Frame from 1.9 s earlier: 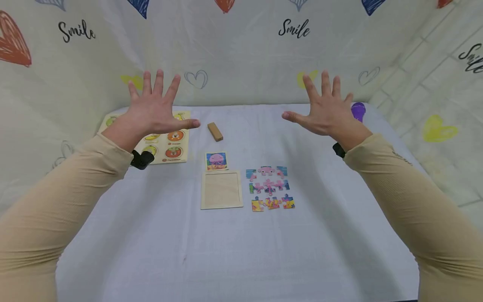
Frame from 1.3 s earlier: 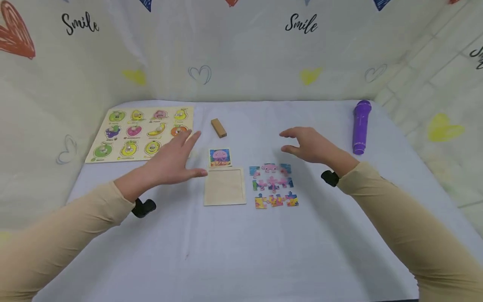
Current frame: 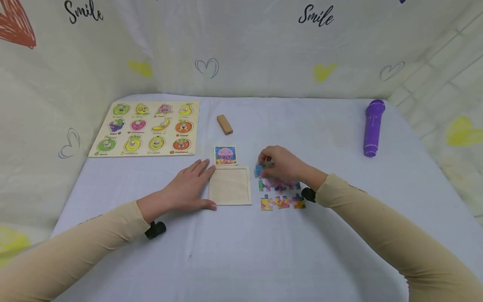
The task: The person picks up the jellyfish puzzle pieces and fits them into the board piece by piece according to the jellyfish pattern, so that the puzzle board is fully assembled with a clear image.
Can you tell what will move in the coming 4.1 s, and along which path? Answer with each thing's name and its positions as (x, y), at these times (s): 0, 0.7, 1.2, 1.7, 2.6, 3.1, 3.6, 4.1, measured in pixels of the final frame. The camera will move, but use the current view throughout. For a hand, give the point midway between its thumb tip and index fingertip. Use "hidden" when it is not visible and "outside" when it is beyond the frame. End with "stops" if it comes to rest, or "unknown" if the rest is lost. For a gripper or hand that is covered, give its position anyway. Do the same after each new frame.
blue corner puzzle piece with pink patch: (260, 170) (223, 176) stops
pink jellyfish face puzzle piece: (277, 168) (277, 168) (277, 168) (277, 168) (276, 168) (276, 169) (244, 172) (228, 175)
right hand: (267, 171) (231, 172) (233, 176) (231, 176) (285, 166) (283, 168) (254, 169) (238, 171)

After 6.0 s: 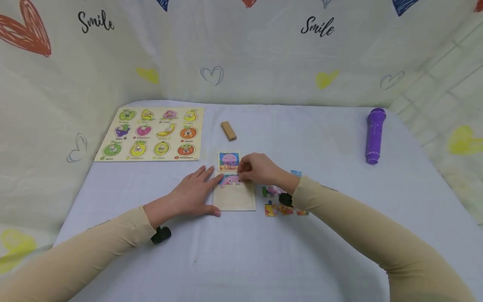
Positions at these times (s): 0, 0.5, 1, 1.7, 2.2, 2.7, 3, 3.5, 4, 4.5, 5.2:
blue corner puzzle piece with pink tab: (296, 174) (296, 174) (296, 174) (295, 172) (270, 167) (246, 179) stops
right hand: (245, 176) (268, 170) (304, 170) (301, 173) (279, 167) (255, 176) (253, 178) (253, 178) (252, 179) (252, 179) (260, 176)

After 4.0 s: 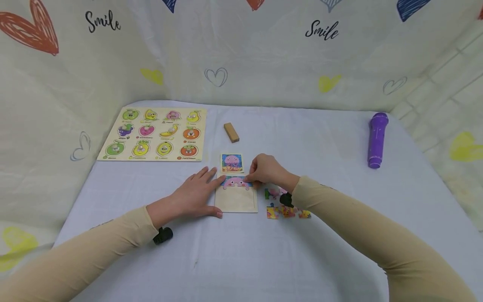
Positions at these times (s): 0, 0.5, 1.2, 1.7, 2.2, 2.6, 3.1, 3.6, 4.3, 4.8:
green and pink edge puzzle piece: (270, 194) (270, 194) (270, 194) (271, 193) (269, 194) (265, 191) (236, 191) (225, 192) stops
right hand: (254, 180) (255, 181) (263, 178) (279, 189) (278, 197) (273, 190) (248, 189) (234, 190) stops

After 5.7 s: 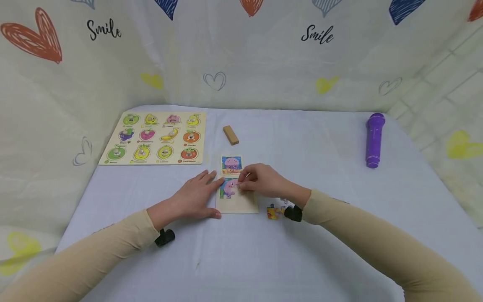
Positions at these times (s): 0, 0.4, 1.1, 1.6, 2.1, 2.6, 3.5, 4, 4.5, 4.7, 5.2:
pink tentacle center puzzle piece: (285, 196) (285, 196) (282, 192) (266, 189) (237, 193) stops
right hand: (246, 186) (286, 184) (287, 193) (272, 187) (246, 190) (244, 191) (242, 189) (243, 190) (268, 183) (290, 182) (306, 193)

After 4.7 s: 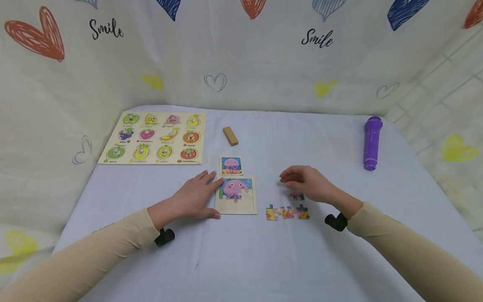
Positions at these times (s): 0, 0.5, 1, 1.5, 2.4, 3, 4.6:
pink and blue edge puzzle piece: (298, 196) (298, 194) (298, 194) (268, 187) (247, 193) stops
right hand: (289, 183) (305, 194) (305, 194) (279, 187) (256, 191) stops

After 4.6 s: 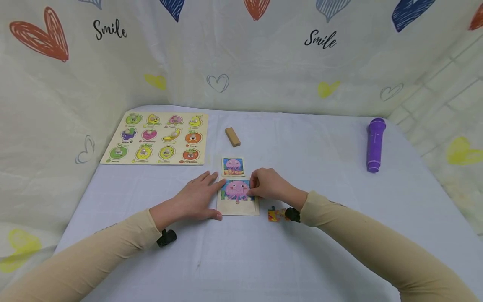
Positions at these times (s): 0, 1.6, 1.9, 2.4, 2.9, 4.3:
yellow and orange corner puzzle piece: (273, 216) (271, 216) (265, 213) (238, 205) (225, 205) (226, 206)
right hand: (256, 193) (278, 218) (273, 214) (246, 203) (234, 203) (233, 200)

